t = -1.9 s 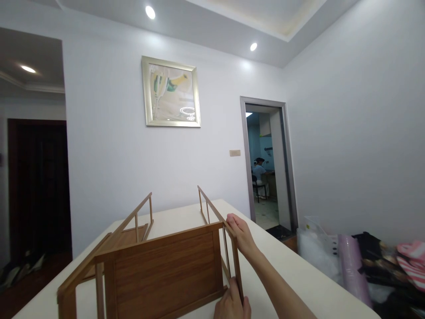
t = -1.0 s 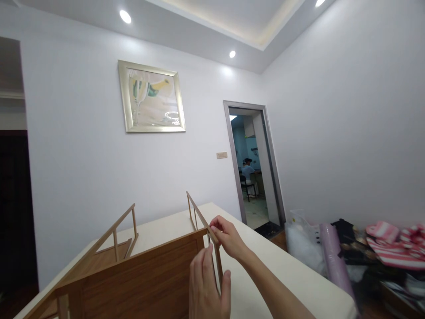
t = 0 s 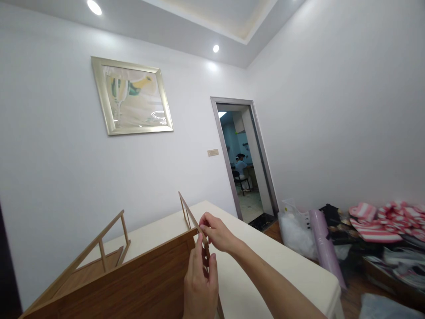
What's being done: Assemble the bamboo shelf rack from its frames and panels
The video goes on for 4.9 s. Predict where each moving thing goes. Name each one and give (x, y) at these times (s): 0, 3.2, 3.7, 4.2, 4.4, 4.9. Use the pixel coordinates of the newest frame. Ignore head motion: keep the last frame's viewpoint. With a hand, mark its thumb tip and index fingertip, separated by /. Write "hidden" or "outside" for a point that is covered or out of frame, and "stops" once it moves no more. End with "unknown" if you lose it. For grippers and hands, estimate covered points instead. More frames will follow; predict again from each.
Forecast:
left hand: (210, 255)/(202, 234) outside outside outside outside outside

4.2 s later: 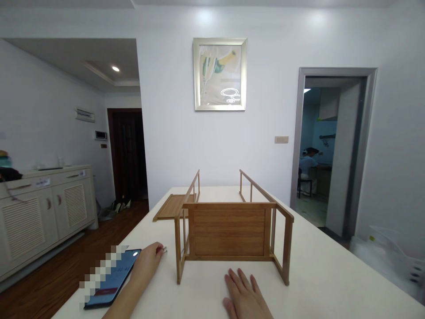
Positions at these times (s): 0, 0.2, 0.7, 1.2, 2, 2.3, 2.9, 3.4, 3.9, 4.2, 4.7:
bamboo shelf panel: (230, 231) (230, 231) (230, 231) (230, 231) (230, 231) (230, 231) (224, 235) (225, 232) (217, 234) stops
small metal screw: hidden hidden hidden (160, 244) (220, 276) (260, 259) (289, 237) hidden hidden hidden hidden
left hand: (160, 250)/(163, 249) (161, 250)/(163, 250) (161, 245)/(161, 248) (160, 240)/(159, 241) (217, 267)/(214, 266) (258, 249)/(255, 254) (262, 271)/(268, 268) (276, 269)/(272, 257) (269, 258)/(267, 260) (264, 259)/(266, 258) (263, 259)/(267, 255)
right hand: (225, 298)/(225, 277) (225, 297)/(224, 276) (226, 298)/(223, 278) (225, 298)/(223, 278) (236, 284)/(229, 269) (261, 264)/(254, 256) (290, 236)/(287, 240) (277, 246)/(275, 251) (280, 250)/(279, 252) (281, 254)/(278, 256) (283, 260)/(277, 259)

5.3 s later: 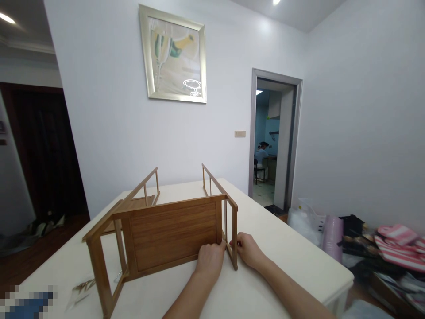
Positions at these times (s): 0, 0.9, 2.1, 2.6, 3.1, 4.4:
bamboo shelf panel: (176, 236) (176, 235) (164, 235) (165, 232) (167, 236) (170, 236)
bamboo side frame: (126, 229) (137, 217) stops

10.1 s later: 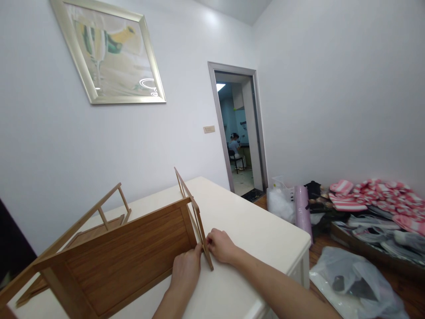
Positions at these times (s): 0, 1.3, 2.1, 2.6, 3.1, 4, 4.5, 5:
bamboo shelf panel: (135, 260) (136, 259) (141, 256) (148, 250) (147, 254) (142, 246) (139, 247) (137, 247)

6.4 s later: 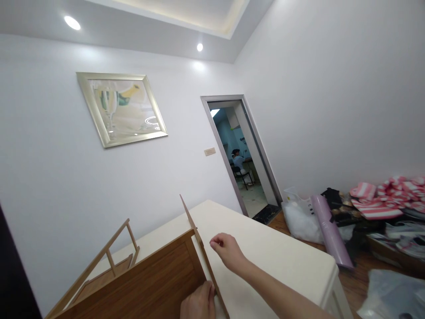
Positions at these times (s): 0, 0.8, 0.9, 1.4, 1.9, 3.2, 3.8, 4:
bamboo shelf panel: (146, 289) (153, 282) (151, 285) (144, 290) (144, 289) (141, 296) (143, 301) (143, 301)
left hand: (208, 289)/(214, 290) (191, 234)/(194, 231) stops
right hand: (213, 242)/(210, 247) (200, 228)/(197, 234) (200, 229)/(198, 233) (198, 226)/(201, 235) stops

